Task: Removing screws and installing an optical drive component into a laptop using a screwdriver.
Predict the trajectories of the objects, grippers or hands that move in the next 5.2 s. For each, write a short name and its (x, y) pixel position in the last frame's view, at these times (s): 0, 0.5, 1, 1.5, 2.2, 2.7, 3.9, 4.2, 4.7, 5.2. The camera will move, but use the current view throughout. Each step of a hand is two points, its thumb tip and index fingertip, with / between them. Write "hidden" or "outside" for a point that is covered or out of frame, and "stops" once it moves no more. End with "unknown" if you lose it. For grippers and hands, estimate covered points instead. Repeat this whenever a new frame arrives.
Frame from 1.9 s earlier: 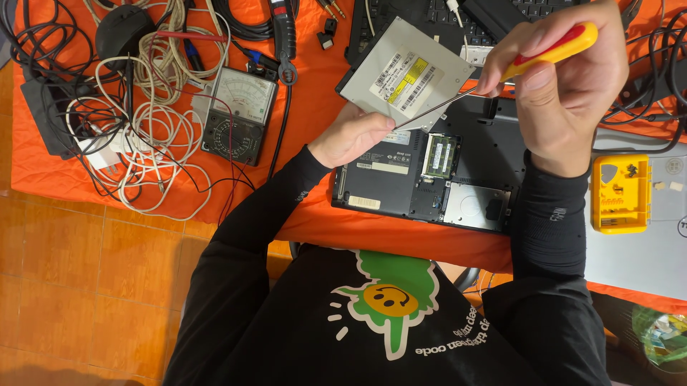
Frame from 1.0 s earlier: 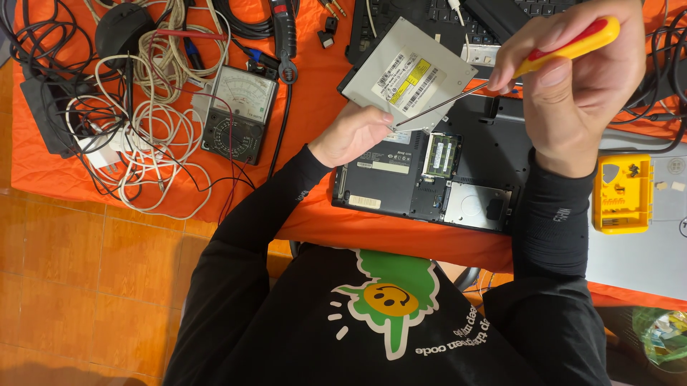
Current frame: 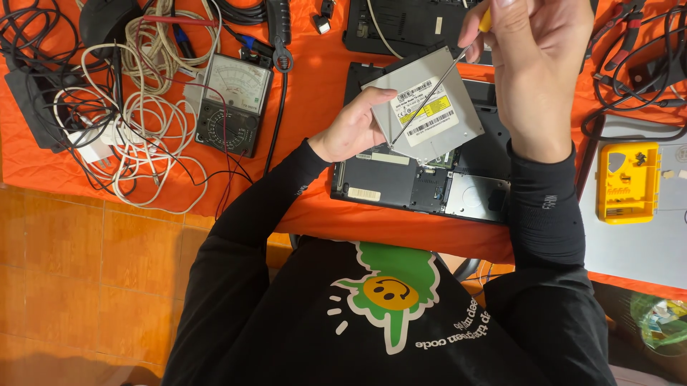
silver optical drive: (424, 105) (423, 104) (421, 97) (421, 97) (421, 95) (421, 96) (415, 86) (415, 85) (414, 82) (404, 69)
yellow and red screwdriver: (460, 57) (459, 56) (466, 51) (466, 51) (469, 50) (471, 52) (496, 61) (500, 60) (508, 66) (546, 52)
left hand: (386, 92)/(419, 95) (385, 92)/(417, 95) (377, 79)/(415, 80) (377, 80)/(415, 82) (377, 81)/(415, 81) (378, 81)/(417, 81) (364, 66)/(407, 69) stops
right hand: (507, 7)/(495, 34) (505, 4)/(489, 12) (521, 7)/(507, 22) (513, 1)/(504, 16) (521, 11)/(509, 23) (532, 6)/(519, 14) (535, 48)/(535, 36) (542, 56)/(540, 39) (551, 62)/(553, 42) (593, 44)/(593, 30)

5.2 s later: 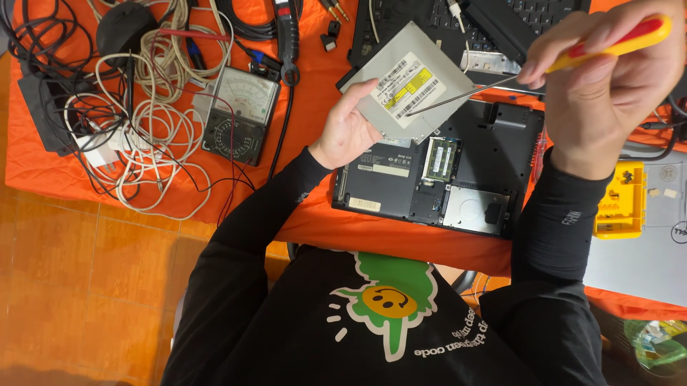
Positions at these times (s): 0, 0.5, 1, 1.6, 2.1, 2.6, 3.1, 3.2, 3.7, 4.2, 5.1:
silver optical drive: (407, 81) (406, 72) (403, 70) (399, 74) (400, 67) stops
yellow and red screwdriver: (544, 69) (582, 38) (596, 34) (597, 38) (584, 27) (496, 43) (478, 47) (475, 47) (478, 48) (478, 47) (505, 45)
left hand: (366, 80)/(407, 78) (380, 94)/(409, 82) (377, 92)/(405, 78) (371, 93)/(402, 80) stops
right hand: (588, 63)/(588, 49) (645, 17)/(646, 8) (658, 10)/outside (668, 14)/outside (638, 7)/outside outside outside/(524, 5) outside/(522, 9) (532, 0)/(527, 3) (533, 1)/(529, 4) (560, 5)/outside

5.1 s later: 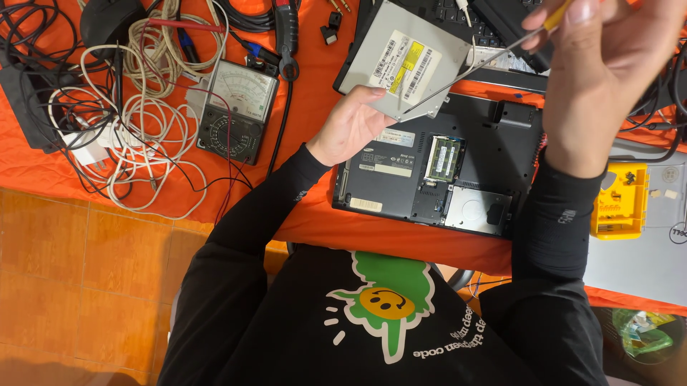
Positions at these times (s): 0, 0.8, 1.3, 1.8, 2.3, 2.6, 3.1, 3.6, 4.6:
yellow and red screwdriver: (515, 43) (531, 59) (522, 60) (509, 74) (503, 83) (509, 88) (492, 93) (494, 104) (479, 107)
left hand: (376, 90)/(411, 75) (386, 105)/(408, 84) (387, 104)/(406, 87) (388, 104)/(411, 85) (389, 101)/(407, 87) (391, 98)/(412, 83) (390, 97)/(416, 83) (390, 100)/(416, 84) (387, 95)/(415, 85)
right hand: (575, 4)/outside (559, 59)/(633, 1) (528, 72)/(593, 27) (510, 75)/(584, 37) (531, 64)/(567, 26) (517, 87)/(550, 43) (486, 104)/(504, 67) (481, 119)/(494, 79) (474, 135)/(489, 98)

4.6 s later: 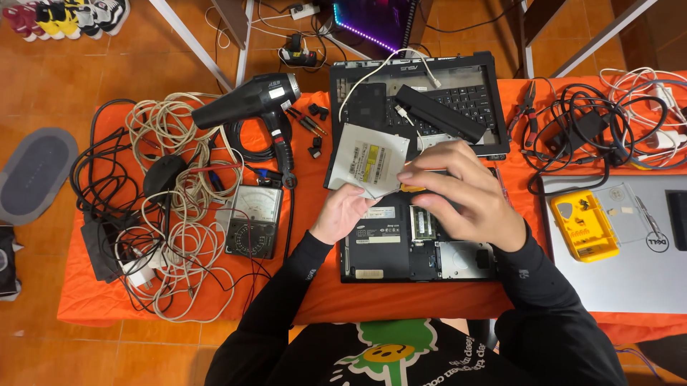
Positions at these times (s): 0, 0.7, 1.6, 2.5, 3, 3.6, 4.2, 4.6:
yellow and red screwdriver: (404, 188) (395, 199) (407, 187) (402, 189) (405, 185) (405, 190) (399, 190) (400, 190)
left hand: (360, 187)/(379, 175) (361, 185)/(378, 176) (360, 181)/(383, 173) (360, 184)/(381, 169) (359, 183)/(379, 168) (345, 169)/(376, 158) (329, 160)/(368, 153) (349, 167)/(372, 158)
right hand: (409, 206)/(406, 182) (407, 207)/(405, 187) (414, 201)/(411, 184) (407, 195)/(399, 180) (410, 191)/(400, 173) (405, 195)/(399, 174) (398, 198)/(394, 180) (398, 201)/(393, 182)

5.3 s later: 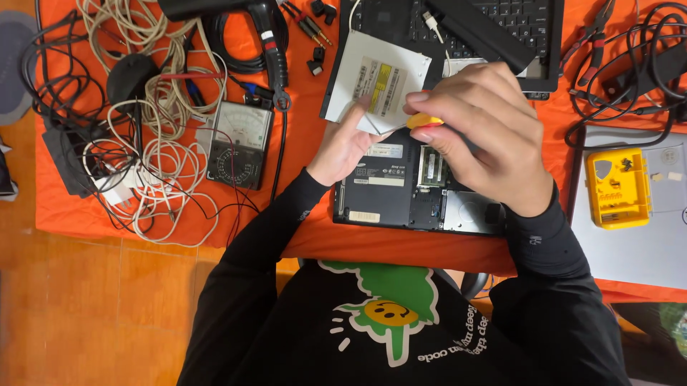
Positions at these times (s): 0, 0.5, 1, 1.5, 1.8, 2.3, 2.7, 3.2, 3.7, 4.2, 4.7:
yellow and red screwdriver: (413, 123) (411, 120) (408, 128) (411, 132) (412, 129) (412, 129) (408, 138) stops
left hand: (361, 100)/(385, 91) (360, 97)/(383, 88) (357, 89)/(384, 82) (354, 90)/(378, 82) (356, 92)/(377, 84) (355, 89)/(375, 80) (356, 92)/(380, 85) (360, 94)/(386, 92) stops
right hand: (412, 132)/(416, 104) (408, 134)/(417, 108) (406, 136)/(405, 112) (406, 141)/(402, 114) (404, 145)/(405, 114) (402, 142)/(404, 117) (403, 145)/(398, 119) (407, 154)/(400, 130) (406, 157)/(405, 126) (406, 160)/(399, 128) (406, 158)/(400, 126)

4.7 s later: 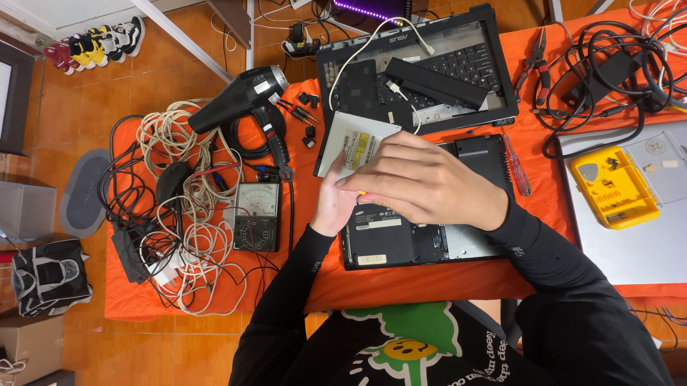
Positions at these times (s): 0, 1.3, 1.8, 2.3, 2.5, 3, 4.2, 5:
silver optical drive: (356, 146) (355, 144) (353, 145) (356, 146) (355, 146) (354, 147) (370, 142) (369, 144)
yellow and red screwdriver: (362, 193) (363, 180) (369, 168) (515, 65) (565, 44) (423, 119) (420, 111) (390, 141)
left hand: (338, 155)/(364, 151) (338, 154)/(362, 147) (336, 155)/(358, 146) (351, 174)/(360, 151) (349, 178)/(360, 155) (345, 181)/(361, 154) (335, 160)/(354, 154) (322, 164)/(349, 154)
right hand: (365, 205)/(349, 182) (365, 193)/(354, 171) (366, 188)/(359, 162) (558, 57)/(550, 43) (557, 41)/(542, 45) (402, 127)/(400, 116) (390, 142)/(393, 80) (386, 196)/(374, 101)

